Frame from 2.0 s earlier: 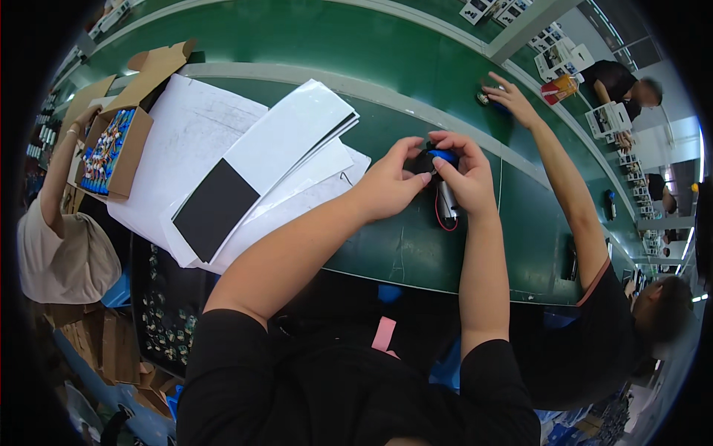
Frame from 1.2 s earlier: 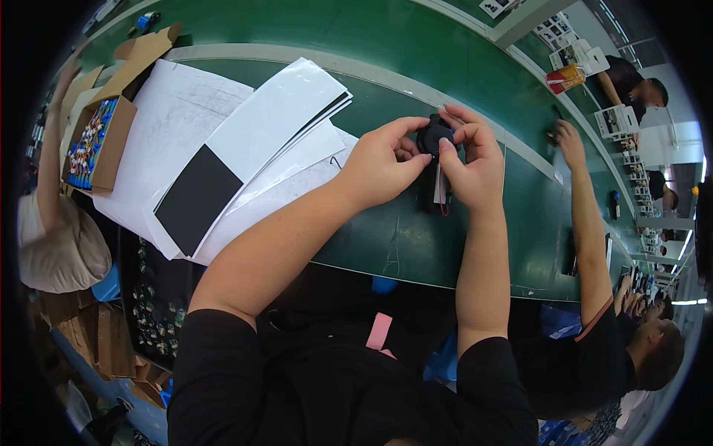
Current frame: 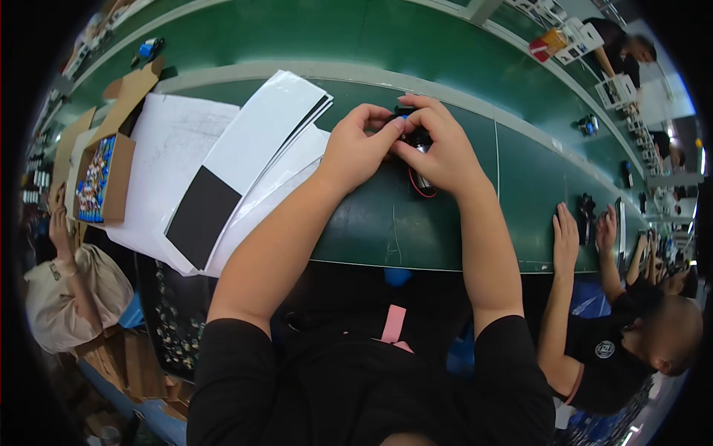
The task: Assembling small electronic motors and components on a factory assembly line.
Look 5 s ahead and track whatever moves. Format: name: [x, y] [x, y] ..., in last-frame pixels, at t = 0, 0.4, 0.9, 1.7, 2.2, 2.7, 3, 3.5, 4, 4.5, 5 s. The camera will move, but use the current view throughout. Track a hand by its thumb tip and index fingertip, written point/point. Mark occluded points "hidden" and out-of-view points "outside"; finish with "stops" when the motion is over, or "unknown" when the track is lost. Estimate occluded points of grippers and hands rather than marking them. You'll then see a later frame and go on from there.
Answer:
motor assembly with black housing and blue battery: [414, 136] [415, 145] [426, 151] [422, 167] [415, 164] [421, 165] [419, 166] stops
left hand: [399, 119]/[394, 118] [395, 121]/[392, 122] [402, 136]/[398, 114] [408, 196]/[403, 183] [404, 198]/[395, 186] [414, 222]/[413, 192] [409, 204]/[404, 194] [399, 195]/[398, 184] [387, 216]/[408, 184] [403, 217]/[412, 185] [408, 224]/[413, 188]
right hand: [400, 141]/[410, 125] [402, 147]/[404, 123] [446, 150]/[451, 122] [427, 201]/[434, 193] [425, 200]/[432, 200] [438, 206]/[442, 199] [434, 207]/[440, 203] [430, 207]/[439, 202] [439, 207]/[450, 202] [445, 209]/[459, 208] [448, 217]/[454, 213]

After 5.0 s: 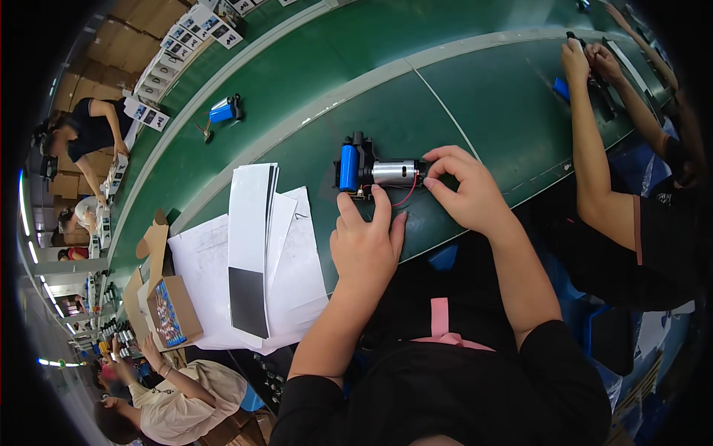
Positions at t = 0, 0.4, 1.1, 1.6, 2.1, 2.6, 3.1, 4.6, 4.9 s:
right hand: [428, 188]/[432, 180] [419, 181]/[425, 177] [424, 180]/[430, 177] [427, 179]/[430, 176] [426, 174]/[433, 171] [427, 171]/[432, 169] [429, 185]/[430, 174] [428, 174]/[439, 172] [428, 171]/[439, 171]

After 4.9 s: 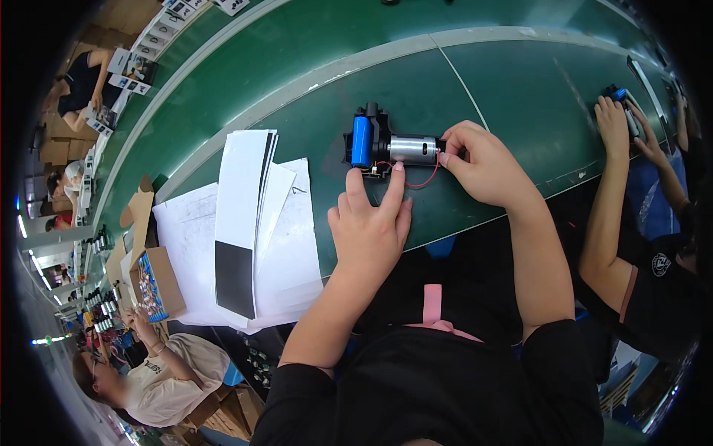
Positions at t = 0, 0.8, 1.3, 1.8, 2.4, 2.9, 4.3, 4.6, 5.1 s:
left hand: [401, 205]/[397, 166] [412, 204]/[402, 168] [412, 201]/[402, 164] [412, 208]/[409, 171] [416, 210]/[407, 169] [420, 206]/[410, 168] [422, 215]/[411, 167] [418, 220]/[412, 169] [408, 226]/[408, 171]
right hand: [444, 158]/[456, 159] [439, 164]/[448, 159] [443, 158]/[450, 157] [444, 154]/[452, 155] [453, 155]/[457, 156] [442, 187]/[428, 167] [441, 160]/[448, 159] [439, 158]/[446, 161] [432, 158]/[438, 158]

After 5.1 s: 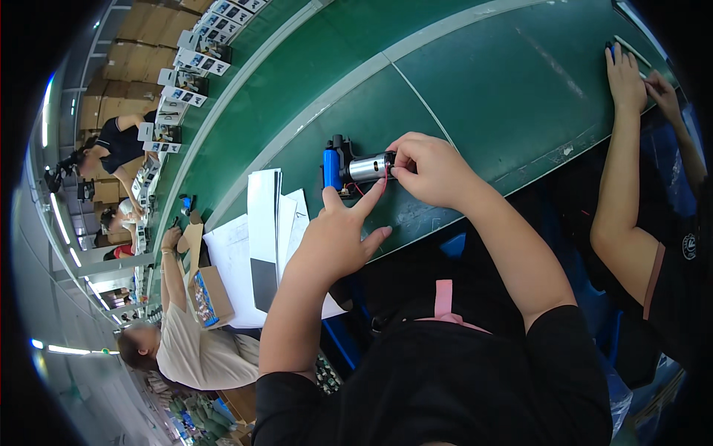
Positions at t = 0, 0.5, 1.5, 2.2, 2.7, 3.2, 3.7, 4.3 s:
left hand: [384, 232]/[379, 185] [388, 225]/[382, 174] [385, 214]/[365, 188] [397, 211]/[370, 180] [404, 210]/[370, 181] [401, 211]/[372, 180] stops
right hand: [400, 169]/[406, 168] [399, 161]/[408, 162] [367, 183]/[366, 177] [397, 173]/[402, 169] [411, 168]/[417, 154] [413, 167]/[419, 160] stops

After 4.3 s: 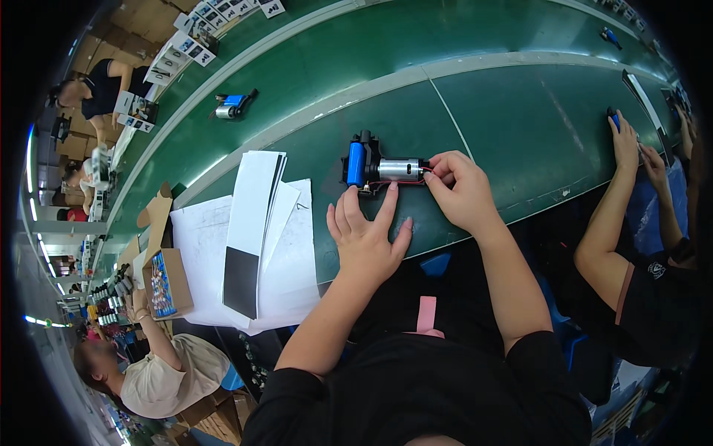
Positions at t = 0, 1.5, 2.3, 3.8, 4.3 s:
motor assembly with black housing and blue battery: [374, 166] [399, 163] [394, 162] [370, 154] [473, 28]
left hand: [406, 222]/[394, 187] [400, 219]/[396, 187] [403, 219]/[405, 187] [348, 202]/[330, 179] [379, 216]/[358, 187]
right hand: [429, 175]/[439, 177] [424, 177]/[432, 177] [427, 178]/[434, 177] [402, 176]/[404, 147] [463, 36]/[483, 34]

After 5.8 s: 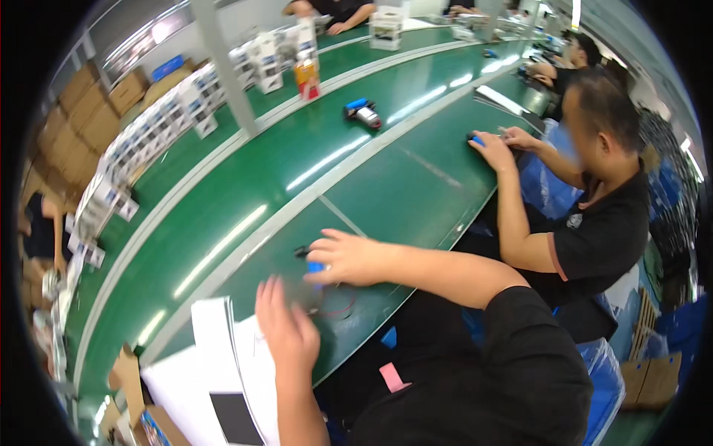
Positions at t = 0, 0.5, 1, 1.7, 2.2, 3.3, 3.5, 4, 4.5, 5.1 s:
silver motor with black crank arm and wired blue battery: [317, 265] [356, 245] [332, 235] [333, 228] [333, 228] [324, 228] [311, 232] [300, 230] [305, 229] [288, 230]
small black adhesive foam pad: hidden hidden hidden hidden hidden [317, 173] [310, 178] [300, 214] [304, 219] [291, 221]
left hand: [295, 307]/[281, 282] [349, 289]/[331, 251] [314, 322]/[294, 309] [258, 394]/[224, 382] [255, 396]/[221, 384] [343, 223]/[321, 242] [314, 222]/[309, 237] [277, 216]/[304, 215] [286, 217]/[304, 218] [278, 219]/[288, 212]
right hand: [335, 279]/[310, 279] [377, 233]/[349, 228] [347, 208]/[316, 207] [249, 385]/[243, 377] [243, 393]/[233, 381] [322, 173]/[323, 169] [314, 174]/[314, 172] [301, 210]/[304, 213] [303, 214]/[307, 216] [297, 229]/[285, 208]

